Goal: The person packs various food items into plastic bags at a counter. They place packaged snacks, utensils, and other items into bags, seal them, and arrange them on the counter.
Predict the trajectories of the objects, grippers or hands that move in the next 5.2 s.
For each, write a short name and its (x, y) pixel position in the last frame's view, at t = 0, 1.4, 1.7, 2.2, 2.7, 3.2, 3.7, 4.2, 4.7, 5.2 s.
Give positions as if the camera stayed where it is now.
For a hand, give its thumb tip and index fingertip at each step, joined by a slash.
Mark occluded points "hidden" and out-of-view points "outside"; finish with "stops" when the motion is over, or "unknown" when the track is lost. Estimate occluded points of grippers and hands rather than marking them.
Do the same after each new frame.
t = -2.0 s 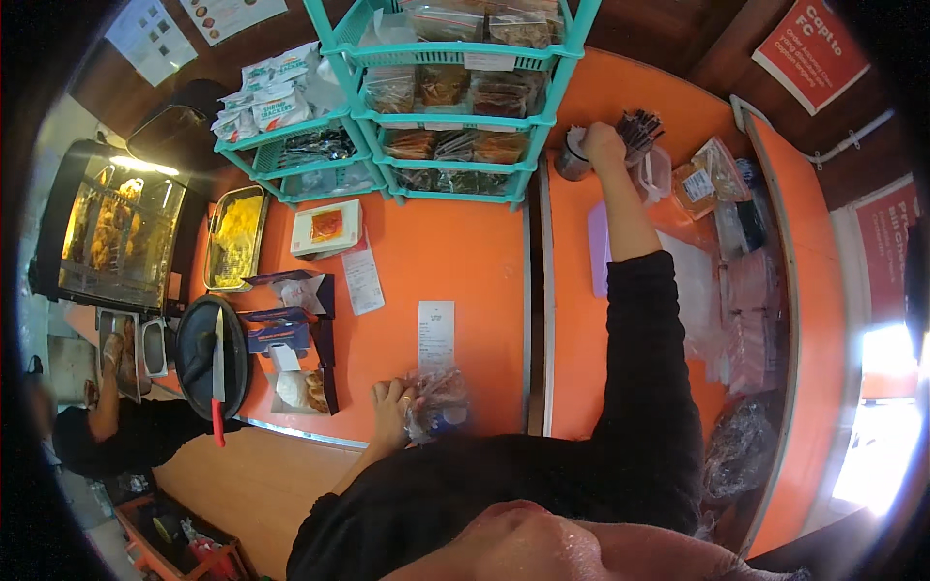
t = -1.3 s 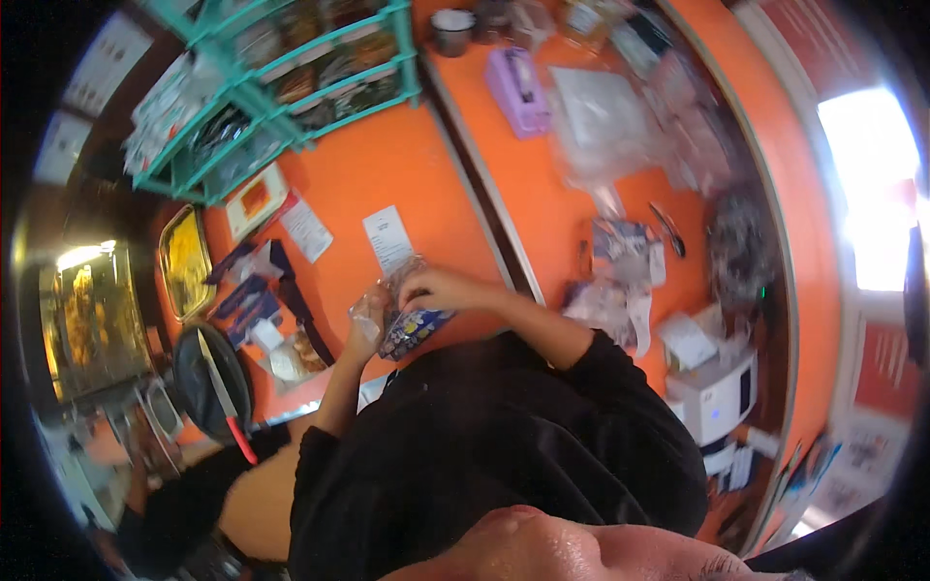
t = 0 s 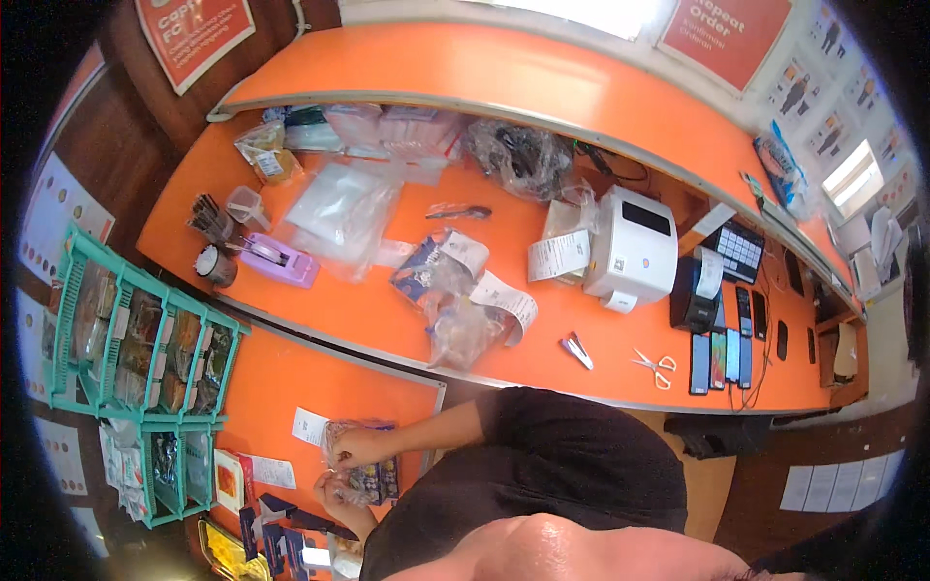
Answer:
blue food box in clear bag: (363, 465) (366, 462) (366, 462) (366, 461) (362, 466) (357, 454) (364, 457) (370, 464) (382, 450) (380, 443)
white paper receipt: (310, 427) (310, 427) (310, 427) (310, 427) (310, 427) (328, 431) (327, 380) (386, 440) (401, 432) (407, 437)
small stapler: (577, 350) (577, 350) (577, 350) (577, 350) (577, 350) (577, 350) (577, 350) (577, 350) (570, 344) (375, 414)
left hand: (347, 484)/(344, 487) (357, 482)/(350, 480) (360, 486)/(352, 481) (349, 480)/(343, 476) (361, 474)/(359, 486) (358, 461)/(333, 460) (349, 452)/(353, 449) (348, 432)/(350, 430) (374, 429)/(367, 425) (377, 428)/(370, 422)
right hand: (342, 471)/(340, 466) (337, 467)/(335, 462) (338, 470)/(337, 465) (345, 464)/(342, 463) (350, 454)/(350, 455) (319, 428)/(317, 413) (304, 378)/(297, 373) (402, 427)/(407, 413) (556, 336)/(560, 328) (389, 409)/(373, 408)

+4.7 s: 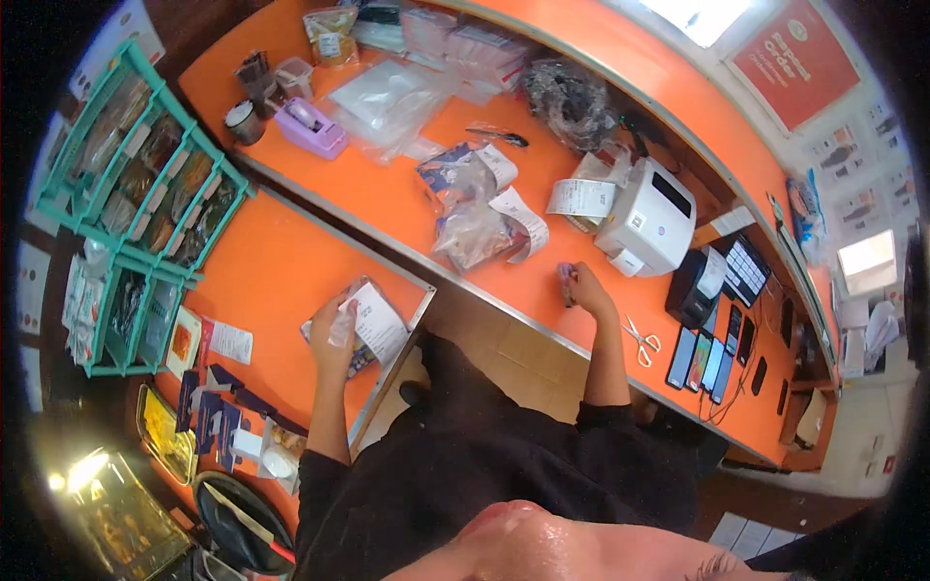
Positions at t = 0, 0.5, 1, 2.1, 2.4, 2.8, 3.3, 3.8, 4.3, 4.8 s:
blue food box in clear bag: (353, 334) (349, 328) (345, 331) (353, 319) (329, 239) (370, 171) (377, 165) (374, 164) (387, 158) (387, 164)
white paper receipt: (378, 321) (381, 329) (378, 331) (368, 319) (346, 247) (379, 164) (388, 158) (387, 157) (393, 153) (404, 139)
small stapler: (567, 285) (357, 292) (355, 294) (531, 178) (531, 178) (531, 178) (531, 178) (531, 178) (531, 178) hidden
wrapped black plastic spoon: (498, 135) (498, 135) (498, 135) (489, 133) (496, 105) hidden hidden hidden hidden hidden
plastic bag of black cutlery: (570, 102) (570, 102) (570, 102) (570, 102) (570, 102) (561, 116) (567, 119) (561, 104) (548, 112) (550, 92)
left hand: (351, 308)/(346, 303) (354, 311)/(349, 303) (355, 308)/(343, 303) (332, 337)/(327, 316) (307, 245)/(314, 232) (331, 162)/(337, 159) (337, 154)/(349, 152) (337, 154)/(347, 153) (353, 152)/(362, 150) (386, 192)/(358, 173)
right hand: (554, 274)/(559, 270) (372, 293)/(357, 289) (366, 295)/(359, 296) (512, 144)/(511, 139) (516, 120)/(515, 114) (578, 115)/(582, 110) (569, 103)/(574, 99) (550, 132)/(580, 97) (558, 99)/(573, 80) (519, 119)/(523, 102)

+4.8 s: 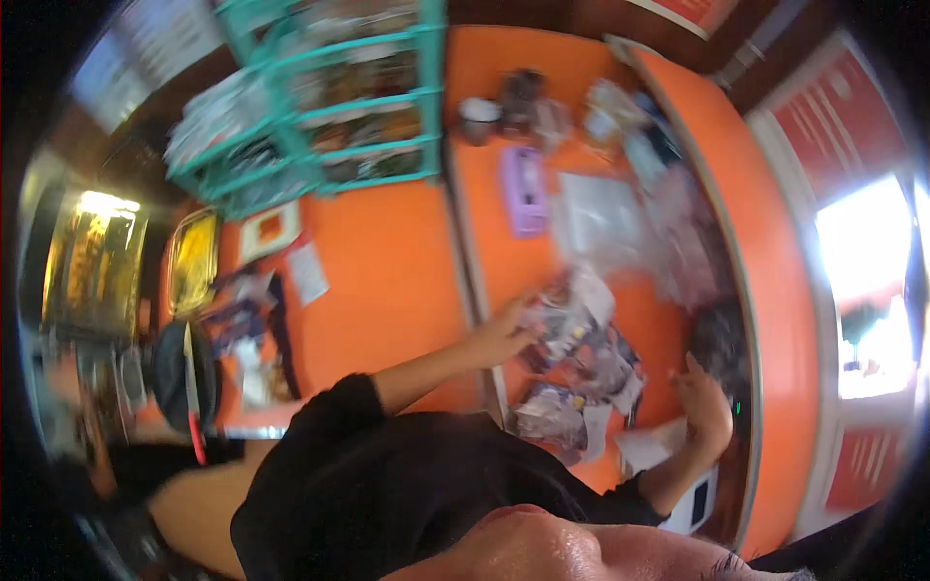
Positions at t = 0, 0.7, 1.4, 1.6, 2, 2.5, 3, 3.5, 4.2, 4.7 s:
white box with food picture: (270, 231) (270, 231) (347, 263) (371, 297) (378, 301) (386, 297) (381, 292) (385, 287) (382, 286) (369, 291)
left hand: (537, 327)/(533, 286) (336, 376)/(323, 358) (344, 331)/(326, 299) (367, 333)/(364, 292) (372, 332)/(378, 301) (380, 331)/(375, 295) (384, 324)/(376, 289) (384, 322)/(370, 295) (379, 323)/(368, 311) (384, 334)/(367, 316)
right hand: (675, 377)/(692, 361) (306, 260)/(289, 226) (367, 288)/(346, 256) (391, 319)/(372, 282) (396, 323)/(381, 277) (548, 201)/(553, 207) (553, 234)/(557, 240) (390, 307)/(404, 300) (390, 318)/(401, 308) (610, 286)/(605, 283)

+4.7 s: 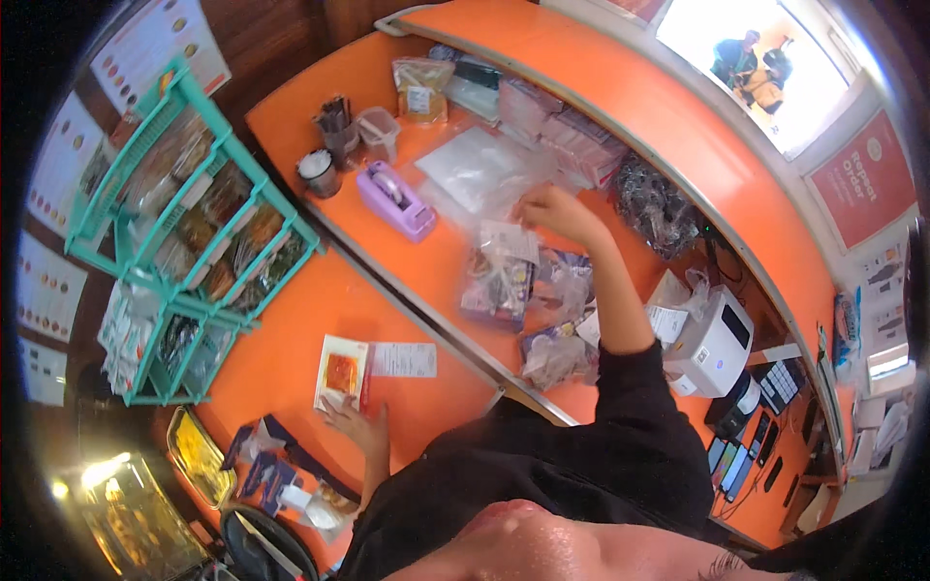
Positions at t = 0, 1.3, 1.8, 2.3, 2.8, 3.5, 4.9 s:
clear plastic bag: (501, 200) (467, 366) (452, 433) (439, 417) (440, 413) (456, 404) (412, 419)
blue food box in clear bag: (561, 357) (561, 357) (561, 357) (565, 353) (748, 247) (740, 160) hidden
left hand: (379, 397)/(355, 394) (397, 351)/(448, 334) (399, 409)/(413, 394) (395, 421)/(402, 406) (405, 403)/(405, 397) (442, 389)/(431, 384) (388, 465)/(379, 449)
right hand: (521, 223)/(516, 224) (495, 346)/(471, 350) (536, 402)/(522, 404) (579, 355)/(585, 331) (793, 221)/(797, 209) (512, 320)/(509, 291) (427, 382)/(429, 375)

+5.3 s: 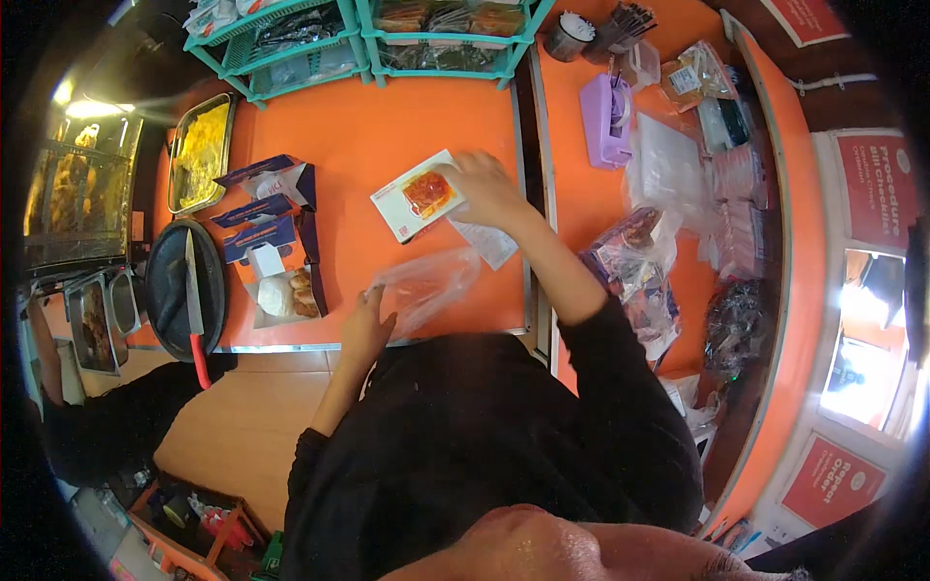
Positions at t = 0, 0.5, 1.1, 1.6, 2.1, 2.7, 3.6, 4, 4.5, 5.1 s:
white box with food picture: (421, 196) (401, 196) (408, 283) (417, 288) (425, 294) (403, 289) stops
clear plastic bag: (426, 288) (443, 270) (442, 299) (429, 294) (429, 296) (396, 293) (415, 288) (413, 288) (411, 288) (403, 298)
left hand: (395, 318)/(383, 285) (421, 309)/(399, 266) (385, 310)/(373, 278) (368, 319)/(366, 279) (372, 305)/(351, 260) (376, 308)/(354, 304) (376, 314)/(370, 296) (378, 319)/(362, 312) (380, 311)/(369, 308) (363, 319)/(346, 303)
right hand: (455, 220)/(435, 175) (412, 239)/(359, 187) (415, 328)/(378, 281) (414, 322)/(373, 278) (409, 329)/(379, 289) (401, 317)/(382, 284) outside outside outside unknown

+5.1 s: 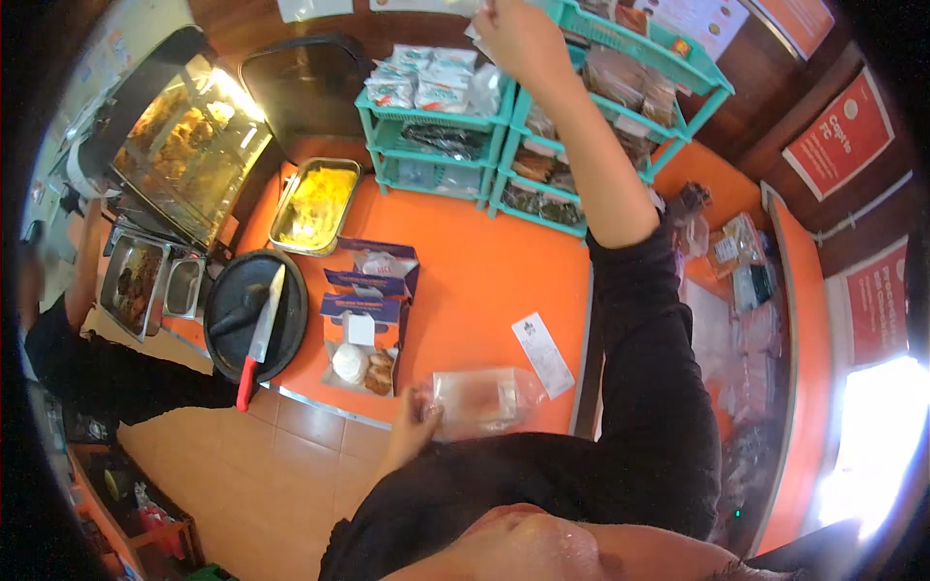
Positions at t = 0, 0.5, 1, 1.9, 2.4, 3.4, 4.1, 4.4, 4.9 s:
white box with food picture: (474, 398) (474, 398) (468, 402) (460, 389) (487, 414) (482, 370) (484, 372) (487, 374) (491, 370)
clear plastic bag: (480, 401) (474, 392) (469, 405) (467, 387) (481, 420) (489, 377) (490, 378) (491, 380) (494, 369)
small clear sachet: (472, 15) (432, 392) hidden hidden hidden hidden hidden hidden hidden
left hand: (439, 410)/(426, 392) (439, 406)/(411, 372) (432, 418)/(414, 379) (473, 400)/(476, 380) (495, 427)/(497, 413) (505, 388)/(512, 386) (500, 393)/(507, 372) (508, 394)/(508, 377) (500, 366)/(505, 362)
right hand: (487, 19)/(497, 10) (435, 410)/(431, 401) (420, 418)/(427, 401) (471, 386)/(477, 370) (466, 368)/(471, 361) (629, 265)/(628, 265) (646, 205)/(651, 205) (673, 196)/(676, 196) (524, 376)/(523, 373)

